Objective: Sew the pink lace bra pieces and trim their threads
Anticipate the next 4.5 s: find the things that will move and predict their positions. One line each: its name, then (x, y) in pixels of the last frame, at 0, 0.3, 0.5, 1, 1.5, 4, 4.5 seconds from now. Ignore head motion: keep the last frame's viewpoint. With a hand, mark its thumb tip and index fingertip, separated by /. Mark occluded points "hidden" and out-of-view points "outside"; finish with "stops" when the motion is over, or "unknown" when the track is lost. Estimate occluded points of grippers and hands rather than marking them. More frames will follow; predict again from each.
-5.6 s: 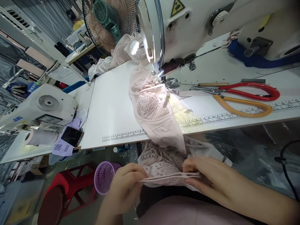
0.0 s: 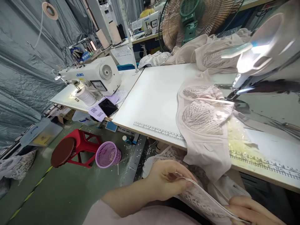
pink lace bra: (202, 200) (227, 208) (245, 210) (246, 205) (251, 206) (257, 217) (261, 219)
left hand: (195, 184)/(191, 187) (220, 193)/(222, 190) (233, 195)/(238, 183) (245, 192)/(237, 191) (243, 189)/(246, 191) (244, 203)/(244, 205) (251, 207)/(248, 208)

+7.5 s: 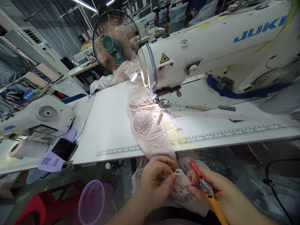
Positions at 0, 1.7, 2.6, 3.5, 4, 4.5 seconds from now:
pink lace bra: (184, 189) (178, 196) (168, 187) outside outside outside
red and orange handled scissors: (205, 187) (200, 185) (197, 199) hidden hidden outside
left hand: (174, 176)/(173, 180) (176, 184)/(174, 178) (147, 175)/(146, 180) (111, 213)/(112, 215) outside outside
right hand: (185, 186)/(193, 189) (177, 182)/(189, 189) (199, 192)/(199, 201) unknown

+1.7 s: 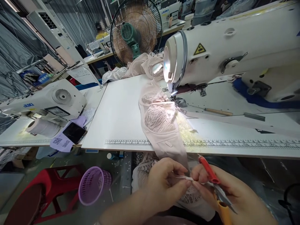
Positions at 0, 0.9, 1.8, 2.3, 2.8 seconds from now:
pink lace bra: (190, 195) (177, 185) outside outside outside
red and orange handled scissors: (217, 189) (206, 201) hidden hidden outside
left hand: (188, 183)/(186, 177) (159, 168)/(156, 174) (121, 197)/(121, 199) outside outside
right hand: (191, 181)/(204, 190) (209, 196)/(208, 204) unknown

